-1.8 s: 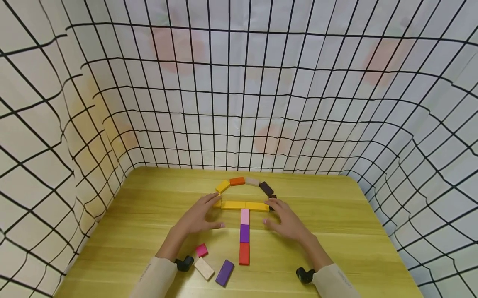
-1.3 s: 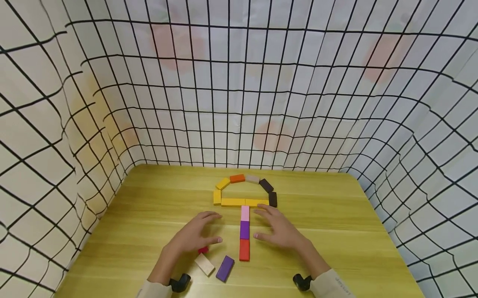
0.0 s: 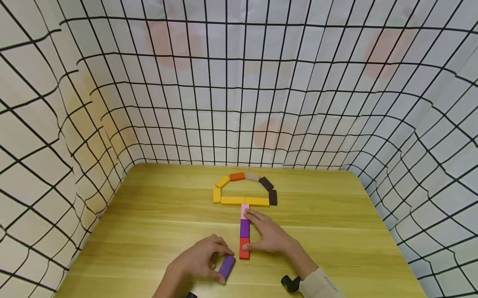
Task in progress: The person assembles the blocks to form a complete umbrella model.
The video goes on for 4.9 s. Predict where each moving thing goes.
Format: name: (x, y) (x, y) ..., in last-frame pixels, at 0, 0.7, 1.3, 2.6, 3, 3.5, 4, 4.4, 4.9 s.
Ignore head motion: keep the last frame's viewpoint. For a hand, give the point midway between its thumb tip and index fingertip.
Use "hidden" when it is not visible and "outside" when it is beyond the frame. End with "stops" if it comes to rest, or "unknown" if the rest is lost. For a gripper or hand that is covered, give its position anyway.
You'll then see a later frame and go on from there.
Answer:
left hand: (234, 267) (239, 267) (243, 266) (245, 264) (245, 263) (245, 264) (228, 253) (215, 258) (213, 266)

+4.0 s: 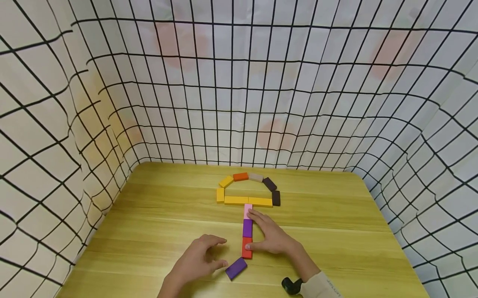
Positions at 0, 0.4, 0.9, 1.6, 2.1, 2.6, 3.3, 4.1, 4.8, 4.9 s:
cream rectangular block: (204, 257) (204, 257) (207, 261) (214, 261) (217, 259) stops
left hand: (231, 252) (218, 257) (216, 265) (222, 264) (227, 264) (230, 266) (229, 264) (229, 251) (213, 238) (214, 238)

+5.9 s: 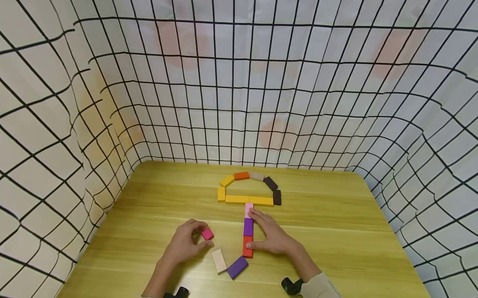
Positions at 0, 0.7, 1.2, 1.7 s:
small magenta cube block: (208, 234) (214, 238) (216, 242) (217, 243)
left hand: (213, 234) (219, 238) (221, 241) (221, 242)

